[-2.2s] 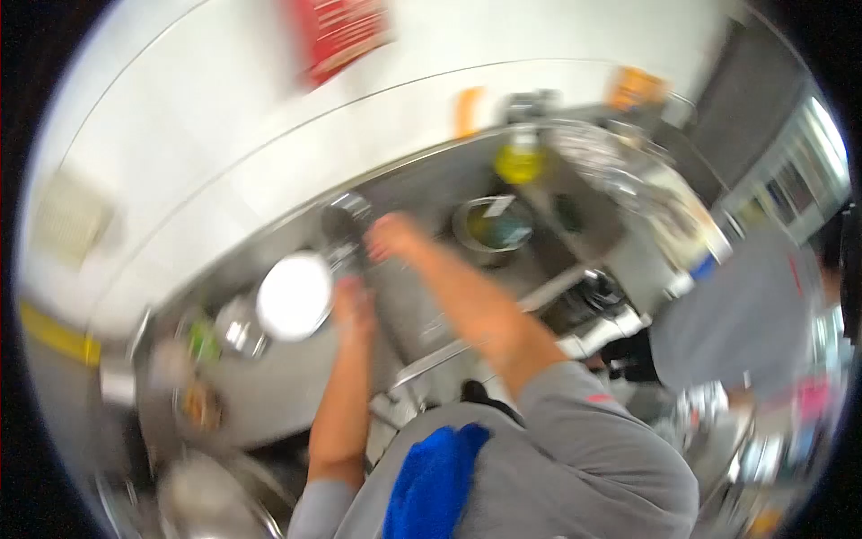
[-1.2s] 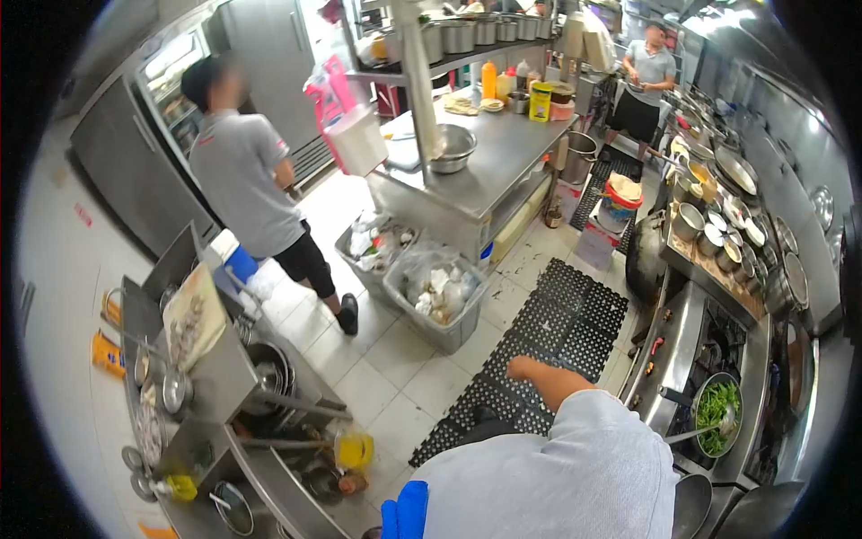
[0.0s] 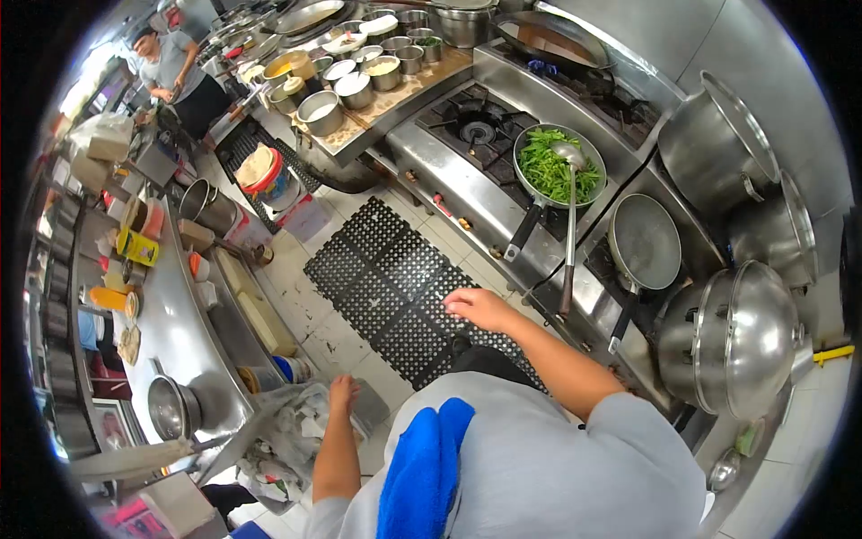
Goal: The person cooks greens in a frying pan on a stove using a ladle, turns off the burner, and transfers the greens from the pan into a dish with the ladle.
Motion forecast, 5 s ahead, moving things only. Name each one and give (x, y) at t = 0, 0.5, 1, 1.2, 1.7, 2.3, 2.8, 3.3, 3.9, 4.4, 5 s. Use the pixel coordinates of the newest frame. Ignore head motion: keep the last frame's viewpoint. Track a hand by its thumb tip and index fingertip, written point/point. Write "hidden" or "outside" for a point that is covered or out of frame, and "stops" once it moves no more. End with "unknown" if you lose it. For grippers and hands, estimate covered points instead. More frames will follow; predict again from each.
left hand: (346, 375)/(351, 376) (422, 262)/(423, 265) (466, 225)/(470, 228) (464, 224)/(468, 228) (460, 216)/(467, 226) (463, 225)/(467, 229) (462, 228)/(467, 228) (462, 228)/(467, 228) (455, 228)/(462, 235) (357, 225)/(357, 232) (341, 414)/(338, 414)
right hand: (453, 306)/(448, 306) (569, 248)/(568, 244) (532, 297)/(534, 295) (517, 302)/(518, 298) (523, 268)/(523, 267) (537, 256)/(537, 256) (513, 246)/(515, 249) (502, 246)/(503, 248) (494, 242)/(495, 244) (460, 224)/(459, 224) (407, 311)/(403, 312)

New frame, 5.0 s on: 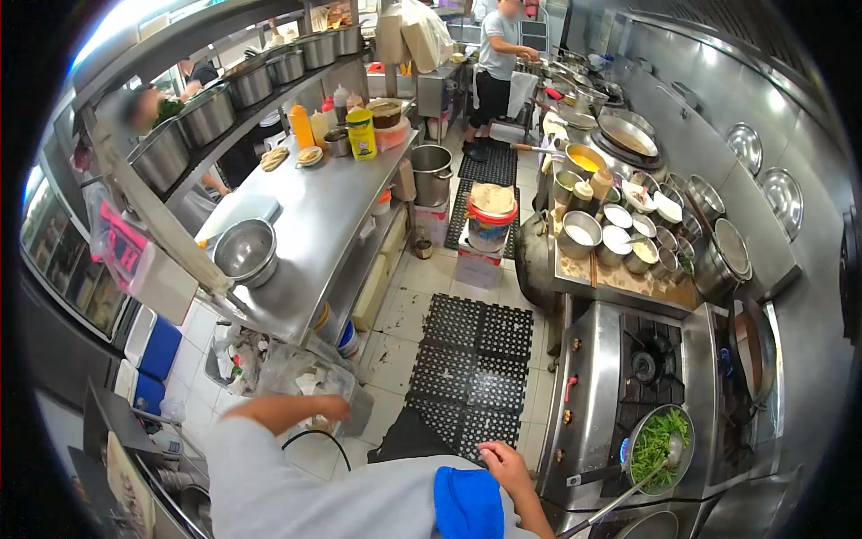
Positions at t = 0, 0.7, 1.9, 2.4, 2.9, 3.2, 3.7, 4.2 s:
long off-white towel: (168, 229) (168, 229) (159, 215) (166, 203) (166, 212) (139, 207) (147, 217) (151, 207)
left hand: (348, 422)/(345, 416) (341, 357)/(344, 349) (212, 297)/(208, 281) (208, 273)/(220, 258) (211, 288)/(234, 262) (216, 298)/(242, 267) (231, 287)/(257, 262) (235, 296)/(263, 268)
right hand: (488, 450)/(484, 446) (397, 395)/(397, 390) (365, 384)/(365, 379) (375, 392)/(375, 390) (229, 288)/(220, 244) (180, 300)/(178, 250) (240, 378)/(246, 313) (231, 232)/(195, 236)

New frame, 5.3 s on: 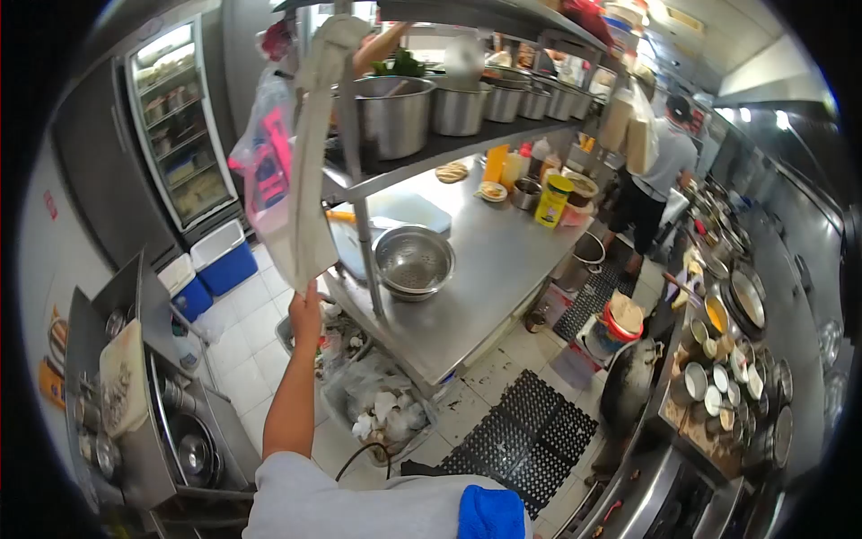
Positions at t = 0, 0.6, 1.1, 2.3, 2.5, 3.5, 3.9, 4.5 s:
long off-white towel: (310, 162) (354, 163) stops
left hand: (315, 284)/(315, 286) (380, 349)/(380, 344) (458, 358)/(462, 353) (465, 359)/(464, 344) stops
right hand: (512, 525)/(514, 529) (511, 507)/(508, 510) (513, 513)/(511, 518) (507, 518)/(506, 522) (507, 528)/(505, 531) stops

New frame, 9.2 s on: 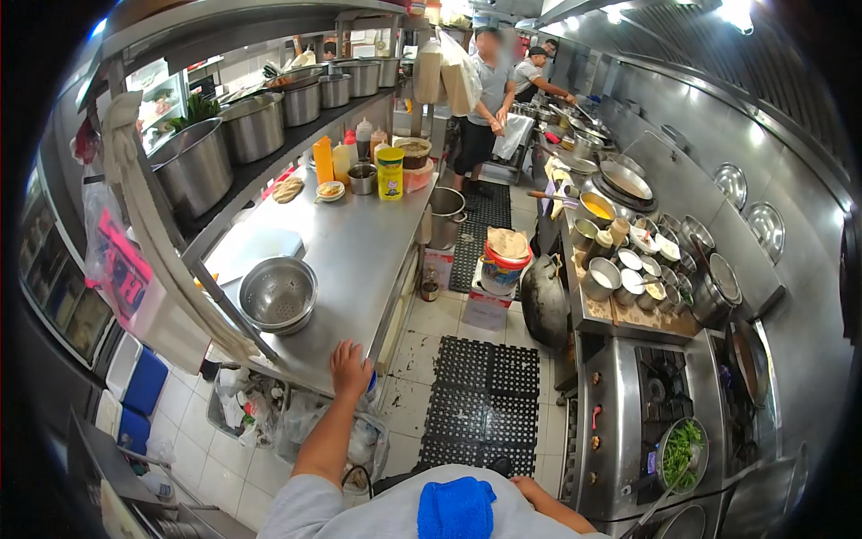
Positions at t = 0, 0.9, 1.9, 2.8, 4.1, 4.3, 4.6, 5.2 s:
left hand: (366, 361)/(359, 348) (365, 362)/(359, 348) (477, 211)/(455, 174) (415, 408)/(401, 413) (461, 285)/(455, 278) (466, 126)/(463, 136) (454, 172)/(455, 172) (448, 411)/(482, 296)
right hand: (504, 483)/(505, 486) (504, 486)/(507, 487) (673, 260)/(660, 246) (526, 468)/(522, 472) (532, 420)/(534, 415) (574, 383)/(567, 357) (627, 370)/(597, 317) (631, 164)/(602, 160)

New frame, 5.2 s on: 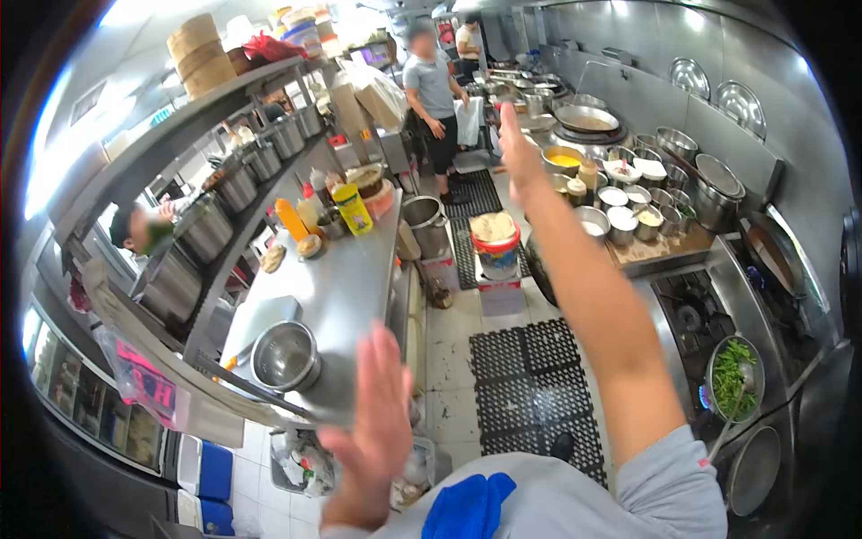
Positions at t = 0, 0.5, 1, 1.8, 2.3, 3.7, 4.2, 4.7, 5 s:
left hand: (306, 434)/(361, 323) (497, 336)/(505, 325) (395, 366)/(377, 350) (376, 382)/(359, 374) stops
right hand: (506, 112)/(495, 120) (575, 462)/(573, 470) (544, 443)/(550, 442) (564, 461)/(571, 462) (554, 464)/(559, 462) stops

